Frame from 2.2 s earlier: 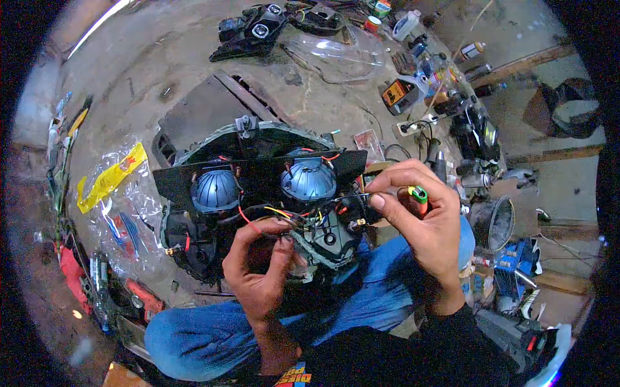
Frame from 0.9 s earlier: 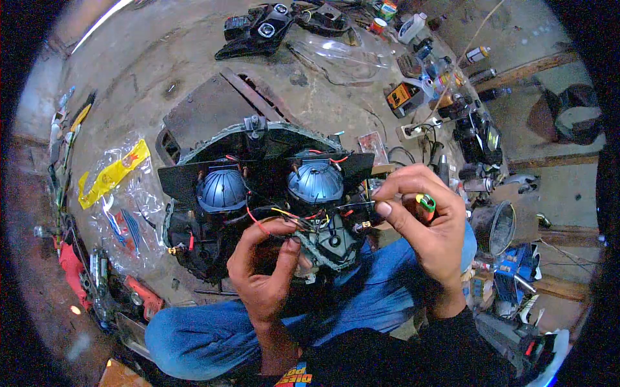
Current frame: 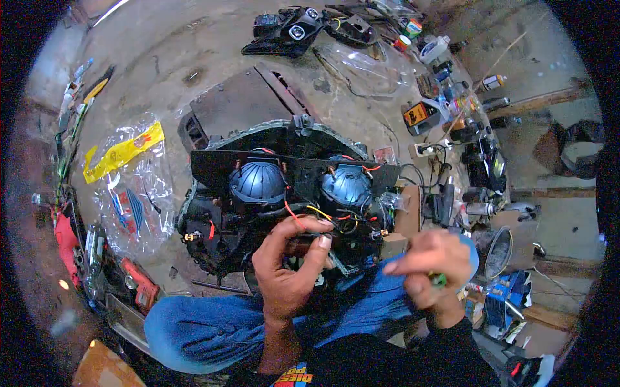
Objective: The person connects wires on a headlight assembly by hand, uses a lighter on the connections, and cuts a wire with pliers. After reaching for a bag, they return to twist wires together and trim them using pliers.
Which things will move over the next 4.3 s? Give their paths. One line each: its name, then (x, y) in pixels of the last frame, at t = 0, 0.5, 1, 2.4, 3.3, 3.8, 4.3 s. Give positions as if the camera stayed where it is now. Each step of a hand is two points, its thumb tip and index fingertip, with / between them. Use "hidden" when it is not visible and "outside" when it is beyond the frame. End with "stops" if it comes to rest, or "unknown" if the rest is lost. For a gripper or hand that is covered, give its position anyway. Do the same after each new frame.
orange and green lighter: (439, 281) (357, 270) (351, 272) (413, 243) (413, 237) (413, 240) (360, 283)
right hand: (392, 282)/(390, 261) (348, 278)/(336, 266) (351, 265)/(339, 282) (372, 231)/(383, 223) (373, 226)/(387, 220) (372, 229)/(387, 228) (371, 280)/(341, 290)

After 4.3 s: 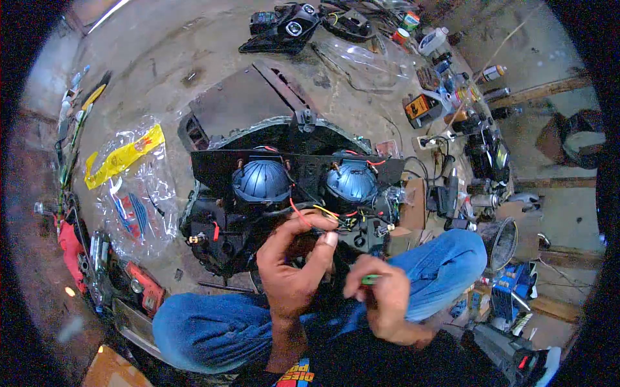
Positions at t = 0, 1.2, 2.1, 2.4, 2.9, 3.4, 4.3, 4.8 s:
orange and green lighter: (369, 280) (399, 271) (421, 222) (430, 214) (438, 201) (419, 233) (405, 240) (399, 242)
left hand: (328, 237)/(325, 226) (330, 241)/(322, 224) (328, 232)/(323, 221) (325, 233)/(321, 220) (324, 231)/(318, 219) (323, 229)/(315, 218) stops
right hand: (380, 277)/(349, 287) (384, 266)/(368, 280) (383, 227)/(380, 188) (391, 215)/(391, 190) (407, 201)/(408, 190) (387, 237)/(390, 223) (374, 241)/(377, 224) (367, 244)/(373, 230)

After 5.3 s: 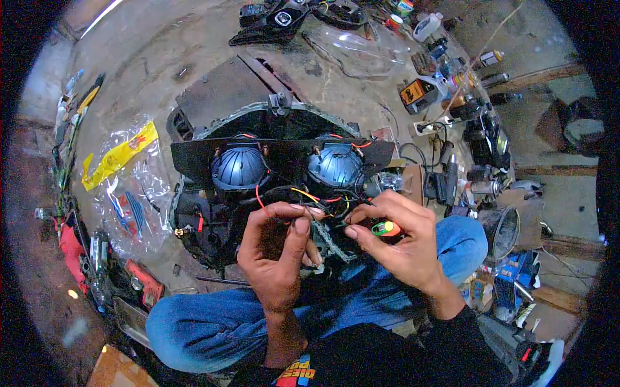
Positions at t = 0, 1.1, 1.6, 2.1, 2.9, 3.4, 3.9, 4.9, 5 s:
orange and green lighter: (386, 229) (374, 229) (368, 230) (368, 229) (379, 227) (382, 225) (389, 220) (392, 212) (397, 210)
left hand: (302, 219)/(294, 209) (312, 224)/(301, 208) (312, 222)/(301, 208) (311, 219)/(299, 208) (301, 219)/(299, 211) (298, 216)/(301, 207) (293, 218)/(302, 208) (295, 201)/(310, 198) (295, 201)/(308, 196)
right hand: (352, 232)/(358, 218) (342, 232)/(348, 222) (335, 232)/(343, 225) (334, 232)/(343, 223) (343, 230)/(351, 220) (345, 226)/(354, 217) (354, 221)/(361, 208) (358, 209)/(369, 192) (361, 207)/(371, 191)

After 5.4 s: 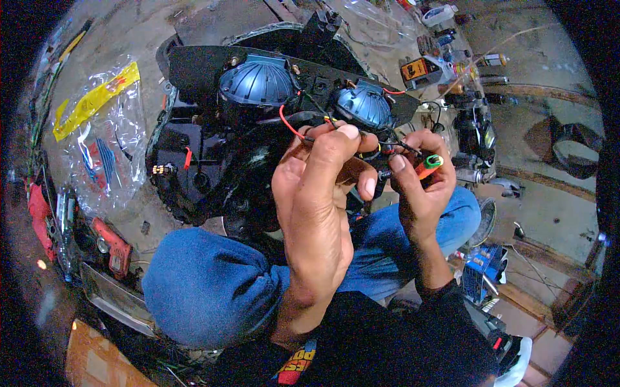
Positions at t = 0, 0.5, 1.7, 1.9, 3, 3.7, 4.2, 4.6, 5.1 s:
orange and green lighter: (429, 166) (426, 167) (425, 157) (424, 157) (411, 177) (395, 176) (394, 171) stops
left hand: (340, 129)/(351, 129) (339, 130)/(349, 128) (345, 134)/(351, 131) (345, 132)/(349, 129) (345, 157)/(333, 148) (348, 160)/(327, 150) stops
right hand: (390, 159)/(402, 146) (395, 163)/(403, 147) (399, 163)/(396, 148) (399, 162)/(397, 148) (367, 181)/(386, 162) (358, 172)/(366, 165) (356, 172)/(365, 165) (356, 172)/(366, 167) (358, 170)/(372, 164)

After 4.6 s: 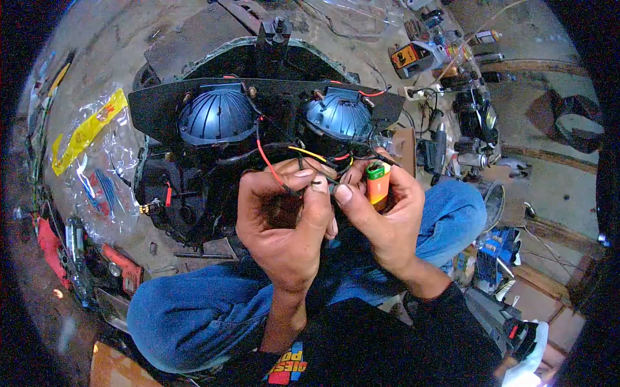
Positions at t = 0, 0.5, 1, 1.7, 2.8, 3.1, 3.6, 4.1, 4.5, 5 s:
orange and green lighter: (377, 183) (376, 181) (380, 183) (383, 186) (386, 187) (404, 190) (477, 160) (455, 213) (414, 215) (525, 177)
red, yellow and black headlight wires: (319, 165) (319, 166) (320, 165) (319, 167) (319, 165) (316, 165) (311, 163) (308, 161) (305, 159) (315, 158)
left hand: (322, 184)/(299, 177) (321, 185)/(299, 178) (321, 184)/(300, 180) (320, 182)/(297, 179) (319, 180)/(298, 179) (309, 185)/(291, 176) (297, 188)/(289, 173) (302, 181)/(290, 167) (316, 179)/(307, 167) (317, 171)/(311, 158)
right hand: (336, 191)/(346, 182) (337, 188)/(352, 179) (338, 188)/(353, 182) (338, 189)/(353, 185) (339, 188)/(351, 191) (364, 199)/(379, 183) (436, 157)/(436, 141) (384, 184)/(390, 135) (354, 175)/(352, 150) (478, 152)/(486, 124)

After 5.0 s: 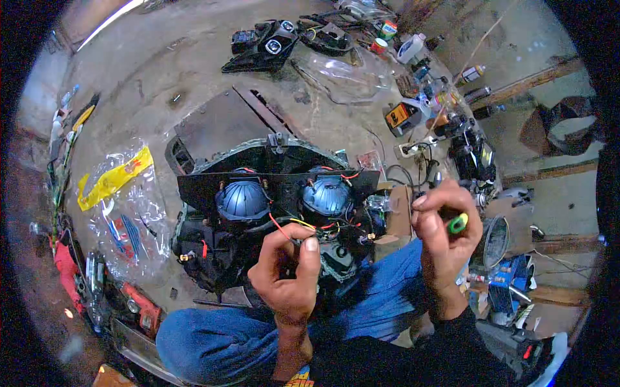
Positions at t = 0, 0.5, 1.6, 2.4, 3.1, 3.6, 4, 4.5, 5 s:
orange and green lighter: (457, 223) (341, 257) hidden hidden (442, 183) (368, 236) (357, 244) (351, 249) (344, 259)
red, yellow and black headlight wires: (308, 228) (300, 234) (289, 227) (294, 224) (302, 223) (308, 221) (306, 228) (300, 233) (298, 235)
left hand: (310, 236)/(305, 228) (308, 238)/(302, 225) (309, 242)/(297, 221) (311, 237)/(301, 234) (307, 229)/(307, 225) (314, 229)/(309, 221) (315, 234)/(305, 226) (321, 236)/(311, 229) (323, 241)/(309, 229)
right hand: (415, 214)/(421, 192) (338, 246)/(326, 228) (319, 249)/(308, 234) (331, 205)/(352, 193) (407, 184)/(405, 160) (339, 235)/(337, 215) (338, 237)/(335, 225) (345, 252)/(328, 231) (338, 254)/(326, 241)

